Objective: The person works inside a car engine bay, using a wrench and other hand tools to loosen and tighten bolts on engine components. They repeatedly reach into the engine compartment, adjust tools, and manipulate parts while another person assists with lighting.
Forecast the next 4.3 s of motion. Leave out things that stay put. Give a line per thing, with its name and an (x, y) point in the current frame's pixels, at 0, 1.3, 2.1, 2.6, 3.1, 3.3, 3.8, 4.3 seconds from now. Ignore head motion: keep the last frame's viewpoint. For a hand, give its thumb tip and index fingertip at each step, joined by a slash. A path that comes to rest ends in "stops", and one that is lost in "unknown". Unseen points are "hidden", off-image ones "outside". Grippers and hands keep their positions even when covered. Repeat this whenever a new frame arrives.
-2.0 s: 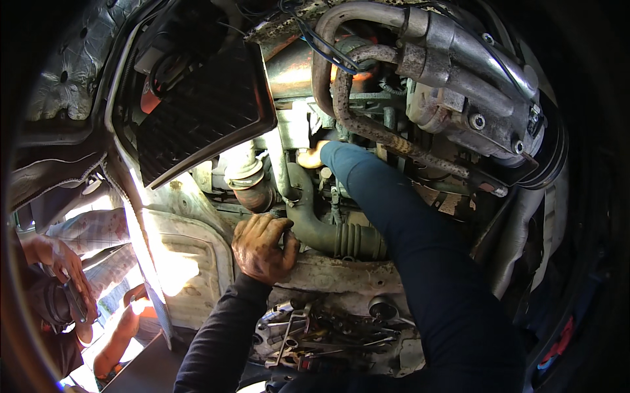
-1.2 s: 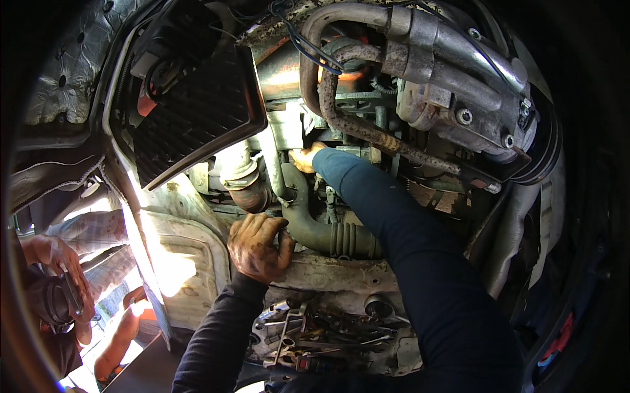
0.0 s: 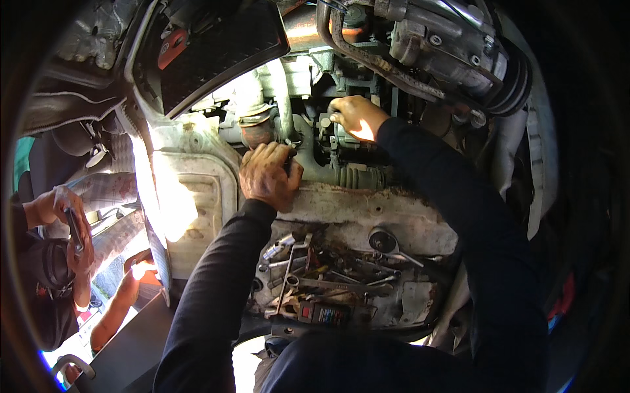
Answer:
silver alternator: (346, 136) (346, 136) (358, 123) stops
left hand: (294, 165)/(289, 154) (299, 164)/(292, 154) (332, 130)/(327, 118) (330, 136)/(323, 130) (329, 133)/(321, 123) stops
right hand: (329, 119)/(334, 112) (350, 241)/(348, 220) (392, 121)/(394, 124) (397, 131)/(402, 138) (395, 131)/(407, 125) (396, 124)/(408, 121) (396, 116)/(398, 118) (384, 100)/(384, 105)

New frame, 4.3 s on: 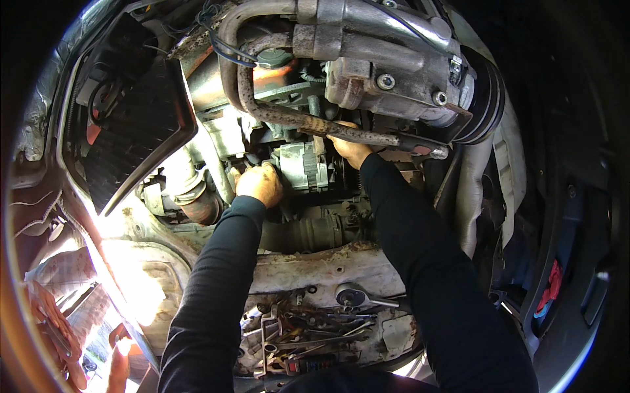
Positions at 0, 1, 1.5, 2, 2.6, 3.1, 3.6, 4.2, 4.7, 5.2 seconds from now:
silver alternator: (301, 166) (296, 167) (294, 167) (292, 167) (294, 167) (305, 166) (303, 166) (295, 165) (296, 171) (300, 183)
left hand: (271, 180)/(264, 174) (270, 184)/(258, 167) (269, 184)/(256, 167) (267, 185)/(255, 166) (275, 185)/(260, 170) (287, 179)/(272, 168) (278, 179)/(266, 170) (269, 173)/(253, 167) (271, 181)/(257, 178) (271, 204)/(261, 194)
right hand: (329, 129)/(328, 134) (330, 131)/(323, 126) (322, 128)/(316, 124) (318, 126)/(314, 124) (327, 131)/(328, 129) (357, 122)/(361, 116) (345, 134)/(351, 126) (314, 153)/(317, 147) (317, 165)/(319, 138) (326, 176)/(322, 166)

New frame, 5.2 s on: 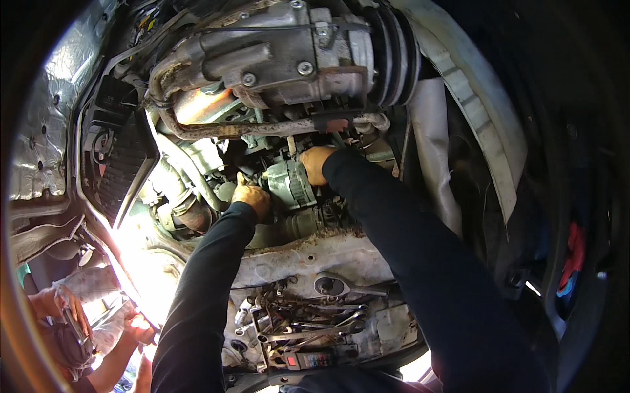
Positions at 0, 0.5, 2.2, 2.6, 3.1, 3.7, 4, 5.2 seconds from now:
silver alternator: (289, 186) (286, 180) (266, 178) stops
left hand: (268, 210)/(260, 202) (278, 200)/(272, 207) (316, 225)/(316, 229) (319, 231)/(317, 233) (320, 230)/(324, 228) (319, 229)/(319, 225) (317, 231)/(318, 227) (323, 227)/(322, 224)
right hand: (311, 175)/(309, 167) (332, 178)/(330, 174) (315, 175)/(331, 164) (318, 159)/(337, 154) (317, 160)/(330, 157) (318, 151)/(330, 150) (322, 151)/(331, 154) (317, 133)/(336, 130)

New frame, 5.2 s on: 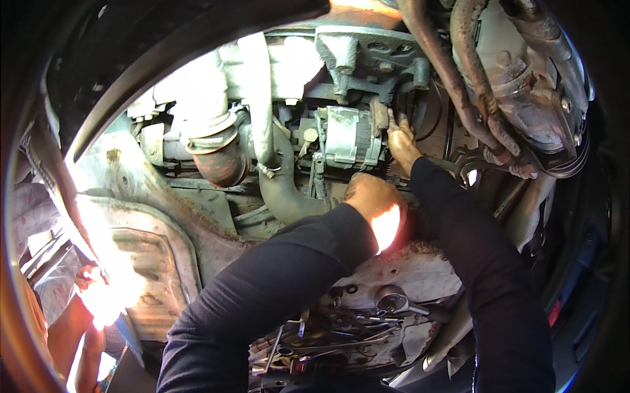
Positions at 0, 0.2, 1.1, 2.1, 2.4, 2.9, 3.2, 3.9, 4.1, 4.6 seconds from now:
long offset ring wrench: (276, 346) (276, 346) (276, 346) (276, 346) (276, 346) (276, 346) (276, 346) (276, 346) (276, 346) (274, 314)
left hand: (382, 225)/(379, 219) (391, 218)/(389, 209) (240, 203)/(243, 180) (242, 200)/(243, 175) (244, 200)/(245, 173) (247, 201)/(248, 174) (245, 199)/(247, 174) (246, 187)/(249, 163) (249, 186)/(251, 162) (252, 190)/(252, 166)
right hand: (386, 109)/(396, 113) (392, 105)/(403, 121) (328, 160)/(324, 152) (337, 176)/(328, 165) (319, 170)/(312, 162) (345, 180)/(327, 171) (345, 181)/(337, 163) (399, 312)/(400, 301) (374, 349)/(371, 338) (268, 374)/(258, 360)

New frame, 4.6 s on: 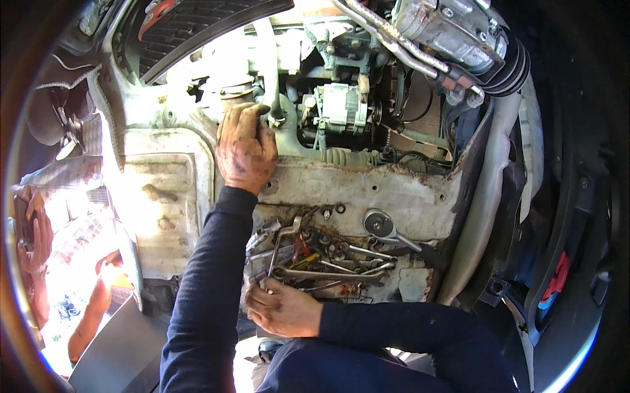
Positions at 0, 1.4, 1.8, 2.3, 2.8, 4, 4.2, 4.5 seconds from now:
long offset ring wrench: (275, 255) (300, 321) (356, 248) (343, 246) (329, 220) (314, 234) stops
yellow-handled pliers: (306, 260) hidden hidden hidden (356, 274) (357, 125) stops
left hand: (262, 127)/(264, 108) (264, 129)/(266, 114) (332, 258)/(318, 226) (348, 270)/(337, 242) (319, 241)/(304, 231) (319, 143)/(318, 127) (251, 124)/(249, 108) (256, 131)/(257, 112)
right hand: (263, 319)/(256, 304) (278, 316)/(265, 300) (369, 247)/(370, 231) (389, 248)/(386, 239) (376, 273)/(378, 265) (356, 124)/(353, 111) (331, 128)/(333, 121) (322, 141)/(325, 143)

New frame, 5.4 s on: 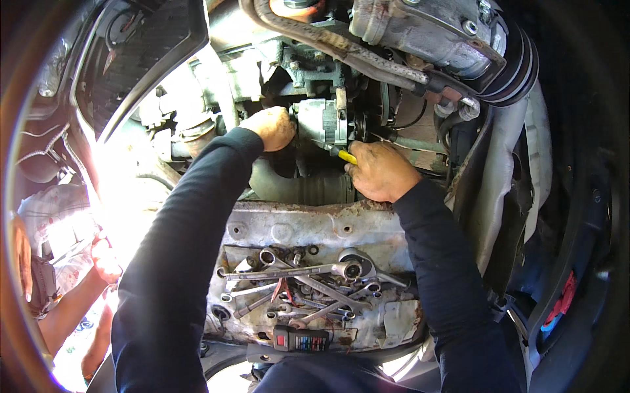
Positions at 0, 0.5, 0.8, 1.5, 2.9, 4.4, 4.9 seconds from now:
silver alternator: (321, 123) (313, 127) (308, 127) (308, 133) (295, 141) (303, 135) (321, 129)
yellow-handled pliers: (345, 155) (334, 155) (332, 156) (332, 159) hidden hidden (381, 133)
left hand: (287, 132)/(281, 132) (289, 107)/(284, 110) (282, 110)/(277, 112) (286, 101)/(284, 104) (274, 108)/(270, 111) (286, 111)/(279, 112) (305, 144)/(284, 118)
right hand: (351, 170)/(360, 165) (347, 170)/(350, 164) (345, 174)/(344, 168) (345, 176)/(344, 170) (336, 171)/(336, 168) (337, 174)/(338, 173) (386, 150)/(396, 145)

